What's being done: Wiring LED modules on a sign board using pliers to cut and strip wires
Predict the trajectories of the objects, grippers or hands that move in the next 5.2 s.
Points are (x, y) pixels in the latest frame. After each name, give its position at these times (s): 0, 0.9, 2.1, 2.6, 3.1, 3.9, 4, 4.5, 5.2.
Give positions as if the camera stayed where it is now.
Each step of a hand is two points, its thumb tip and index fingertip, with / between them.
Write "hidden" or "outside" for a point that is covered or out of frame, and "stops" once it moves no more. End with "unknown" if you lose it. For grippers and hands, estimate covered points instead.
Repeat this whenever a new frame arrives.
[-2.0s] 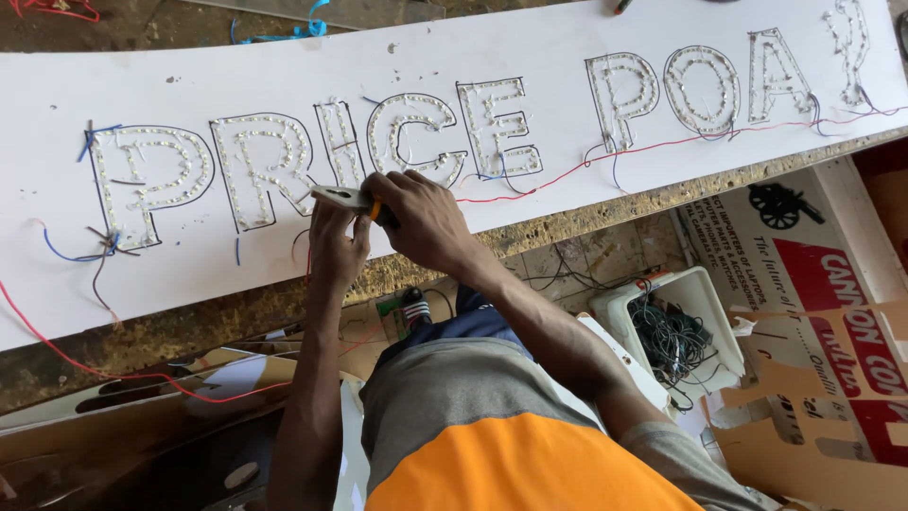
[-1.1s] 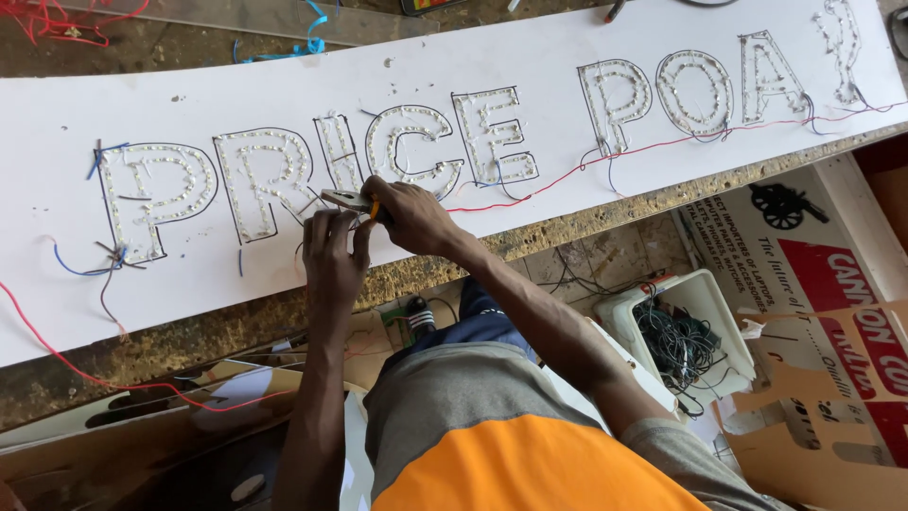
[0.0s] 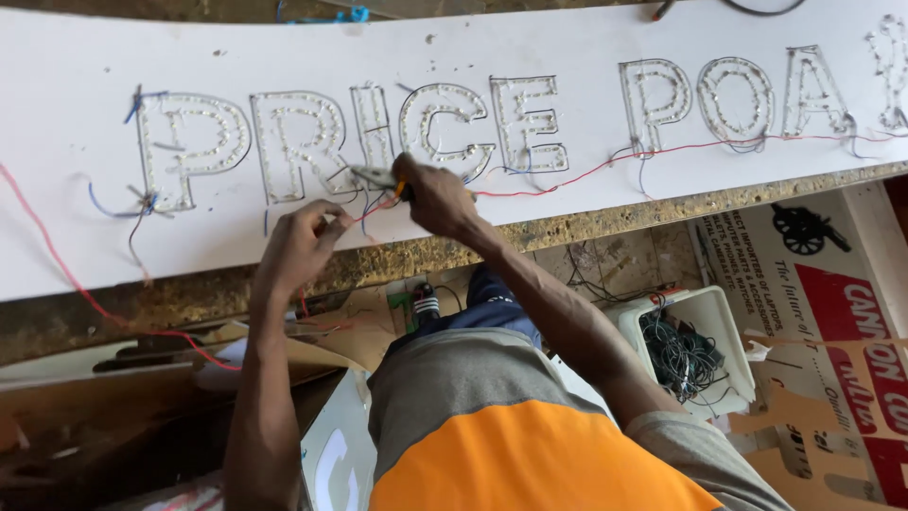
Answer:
orange-handled pliers: (396, 185) (435, 158) (415, 196) (370, 244) (330, 266) (332, 229) (332, 230) (328, 224) (336, 208)
long red wire: (349, 220) (299, 213) (317, 210) (315, 213) (314, 207) (316, 205) (316, 203) (273, 181) (281, 185)
left hand: (346, 215)/(344, 225) (301, 208)/(263, 224) (297, 222)/(312, 210) (300, 217)/(313, 216) (296, 210)/(309, 212) (286, 232)/(292, 269) (279, 230)/(302, 233) (248, 172)/(269, 161) (259, 174)/(271, 174)
right hand: (413, 198)/(399, 182) (426, 183)/(416, 161) (398, 209)/(399, 181) (359, 272)/(356, 237) (321, 289)/(324, 275) (315, 248)/(321, 236) (313, 250)/(319, 235) (318, 251)/(314, 229) (325, 238)/(324, 212)

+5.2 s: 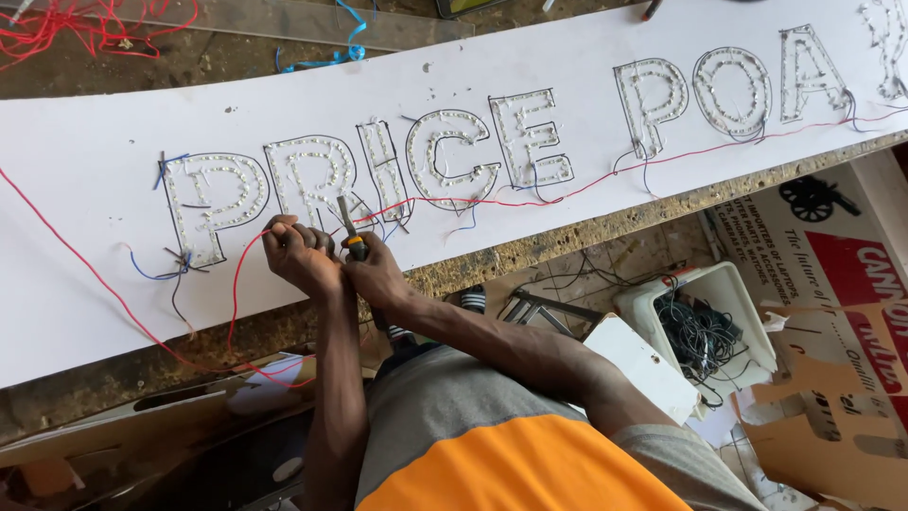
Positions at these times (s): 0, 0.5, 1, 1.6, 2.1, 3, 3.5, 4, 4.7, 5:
orange-handled pliers: (355, 244) (359, 236) (366, 244) (398, 258) (471, 213) stops
long red wire: (301, 230) (322, 238) (338, 229) (333, 213) (334, 217) (334, 224) (343, 236) (338, 233) (340, 230) (338, 223)
left hand: (280, 224)/(292, 223) (324, 243)/(323, 233) (344, 225)/(344, 224) (333, 218)/(334, 216) (341, 225)/(339, 225) (339, 226)/(340, 226) (350, 247)/(351, 236) (351, 239)/(345, 233) stops
right hand: (347, 273)/(342, 247) (349, 263)/(344, 243) (346, 272)/(341, 249) (398, 290)/(386, 268) (466, 225)/(456, 210) (344, 250)/(342, 252) (352, 249)/(345, 249) (347, 231)/(350, 237) (354, 227)/(347, 227) (353, 219)/(344, 226)

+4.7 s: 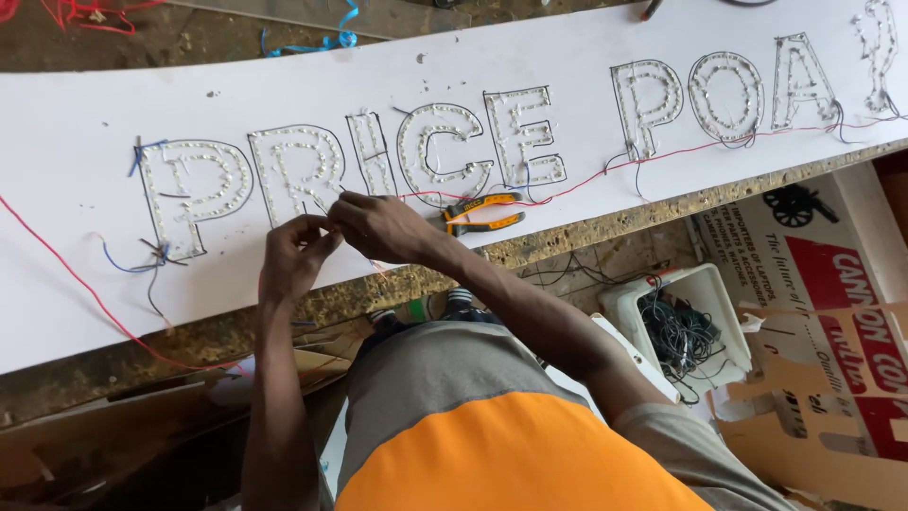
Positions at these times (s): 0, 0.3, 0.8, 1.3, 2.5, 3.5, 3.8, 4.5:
long red wire: (326, 227) (325, 219) (318, 217) (330, 218) (335, 211) stops
left hand: (339, 233)/(337, 231) (338, 230)/(337, 226) (332, 226)/(328, 221) (327, 224)/(335, 225) (334, 216)/(338, 215) (332, 212)/(347, 210) (333, 210)/(345, 211) (335, 208)/(340, 211)
right hand: (341, 225)/(334, 225) (340, 217)/(331, 224) (335, 214)/(330, 224) (336, 217)/(338, 217) (339, 206)/(330, 191) (338, 208)/(331, 213) (339, 211)/(336, 215) (341, 203)/(332, 196)

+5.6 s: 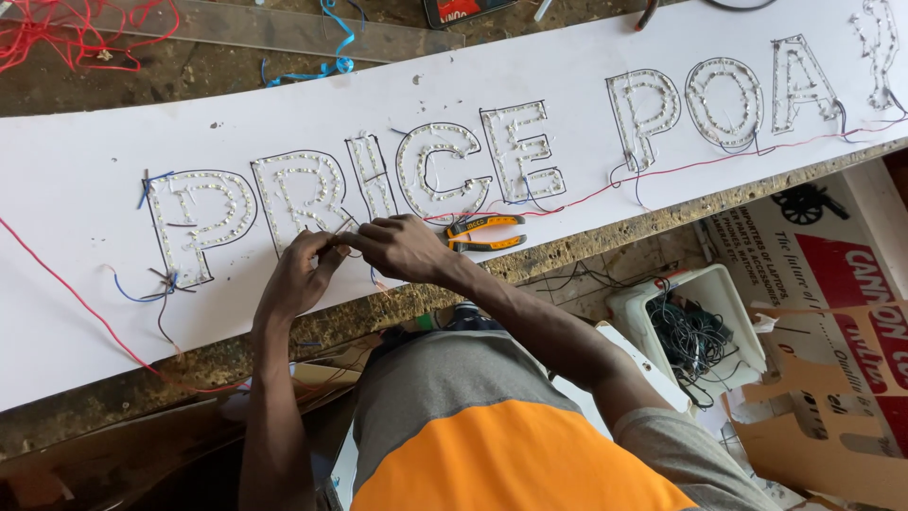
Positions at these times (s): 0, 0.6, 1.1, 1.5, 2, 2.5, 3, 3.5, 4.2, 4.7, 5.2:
long red wire: (338, 241) (341, 235) (338, 227) (328, 228) (337, 232) (339, 234) (338, 226) (336, 228) (346, 223) (349, 228) (350, 231)
left hand: (346, 243)/(348, 254) (341, 239)/(345, 247) (335, 230)/(338, 228) (333, 230)/(344, 231) (337, 231)/(342, 230) (336, 232)/(341, 237) (333, 228)/(338, 230) (336, 230)/(344, 231) (342, 224)/(343, 226) (346, 231)/(346, 236) (346, 234)/(350, 235)
right hand: (359, 243)/(351, 246) (360, 235)/(360, 243) (356, 251)/(343, 212) (334, 226)/(339, 231) (347, 207)/(350, 213) (358, 225)/(360, 236) (358, 246)/(354, 225) (342, 216)/(347, 221) (349, 238)/(333, 199) (361, 233)/(353, 233) (355, 229)/(361, 231)

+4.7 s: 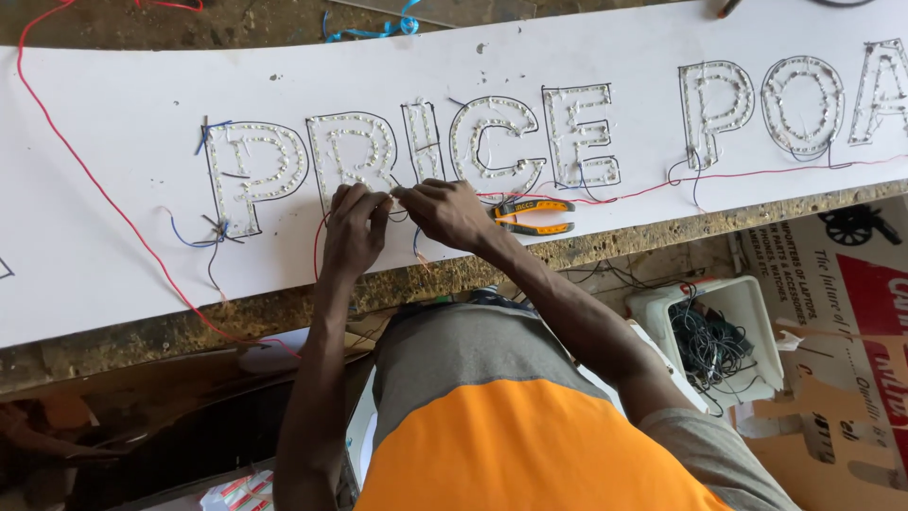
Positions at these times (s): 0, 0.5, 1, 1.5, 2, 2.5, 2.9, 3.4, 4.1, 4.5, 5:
long red wire: (393, 197) (392, 200) (388, 194) (382, 196) (384, 198) (381, 200) (380, 193) (377, 196) stops
left hand: (390, 200)/(388, 205) (389, 203)/(391, 204) (385, 201)/(390, 201) (379, 200)/(389, 200) (377, 197)/(384, 200) (381, 198)/(384, 205) (378, 196)/(380, 200) (376, 198)/(380, 203) stops
right hand: (405, 204)/(396, 203) (399, 199)/(403, 201) (400, 198)/(390, 186) (386, 189)/(397, 196) (387, 198)/(388, 193) (386, 195)/(395, 202) (399, 191)/(393, 191) (383, 196)/(396, 205) (390, 190)/(391, 199) (387, 200)/(393, 201) (392, 204)/(385, 189)

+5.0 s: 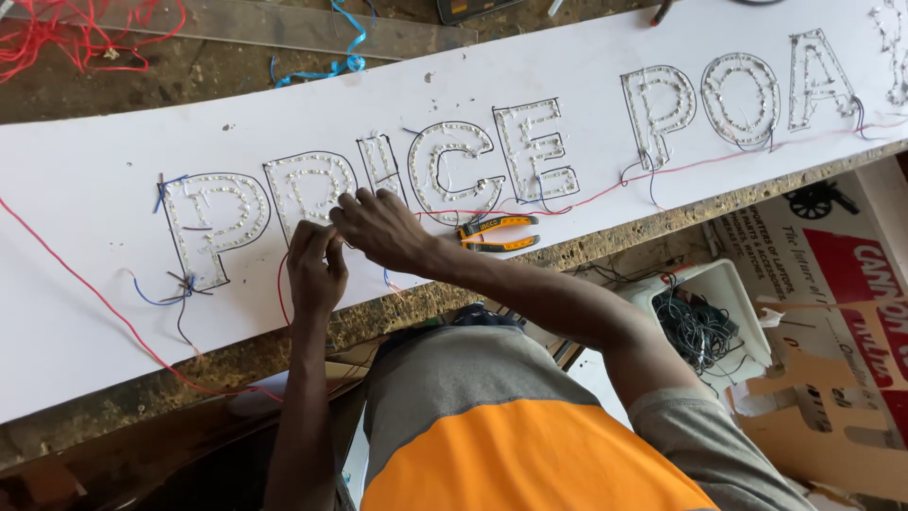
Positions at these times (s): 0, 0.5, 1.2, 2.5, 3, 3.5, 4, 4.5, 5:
orange-handled pliers: (482, 234) (482, 234) (482, 234) (482, 234) (482, 234) (482, 234) (477, 239) (541, 221) (398, 258)
long red wire: (336, 230) (340, 232) (347, 233) (352, 228) (351, 233) (346, 247) (351, 246) (359, 275) (340, 286)
left hand: (336, 231)/(342, 236) (336, 230)/(343, 234) (342, 230)/(347, 232) (340, 230)/(349, 227) (357, 231)/(349, 233) (356, 243)/(347, 253) (348, 248)/(351, 247) (353, 278)/(354, 276) (343, 300)/(343, 265)
right hand: (359, 235)/(350, 221) (346, 227)/(351, 231) (350, 227)/(343, 214) (374, 232)/(370, 232) (406, 217)/(410, 214) (435, 232)/(430, 229) (471, 253)/(471, 211) (553, 227)/(525, 195) (392, 286)/(388, 238)

